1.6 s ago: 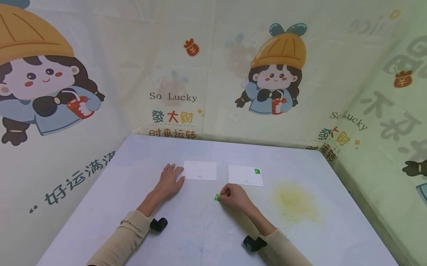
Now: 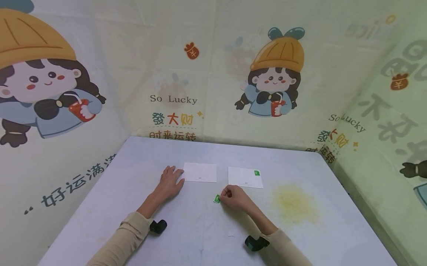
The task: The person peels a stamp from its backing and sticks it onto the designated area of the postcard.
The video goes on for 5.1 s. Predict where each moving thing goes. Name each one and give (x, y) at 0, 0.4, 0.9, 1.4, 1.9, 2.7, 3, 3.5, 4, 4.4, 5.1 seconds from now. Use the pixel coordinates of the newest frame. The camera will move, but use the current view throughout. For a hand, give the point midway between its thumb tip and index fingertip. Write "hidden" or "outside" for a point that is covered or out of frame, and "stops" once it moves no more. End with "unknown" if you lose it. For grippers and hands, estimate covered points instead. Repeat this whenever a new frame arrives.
left hand: (181, 178) (181, 177) (184, 178) (191, 185) (200, 194) (211, 205) (214, 207) (216, 206) (217, 205) (216, 206) (214, 208)
right hand: (220, 200) (221, 201) (223, 201) (226, 200) (227, 200) (224, 204) (223, 206) (223, 208) (221, 209) (219, 210) (218, 210)

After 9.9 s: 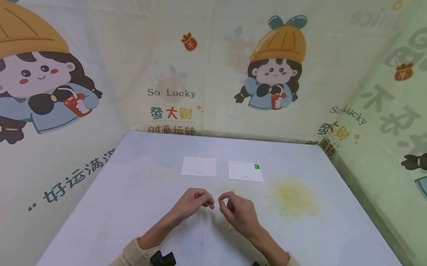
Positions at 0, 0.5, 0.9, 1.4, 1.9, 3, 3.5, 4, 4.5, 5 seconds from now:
green postage stamp: (218, 199) (218, 197) (218, 196) (218, 194) (218, 190) (217, 180) (216, 176) (216, 172) (217, 168) (216, 166)
left hand: (212, 202) (210, 198) (202, 191) (195, 185) (192, 181) (187, 177) (185, 176) (185, 175) stops
right hand: (220, 204) (221, 202) (221, 201) (220, 198) (221, 193) (220, 182) (220, 177) (219, 173) (220, 168) (219, 166)

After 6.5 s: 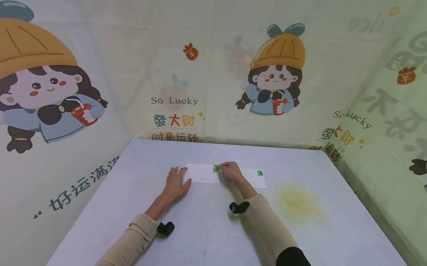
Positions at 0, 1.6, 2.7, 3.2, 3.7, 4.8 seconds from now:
right hand: (218, 169) (219, 169) (218, 169) (219, 167) (216, 167) (208, 174)

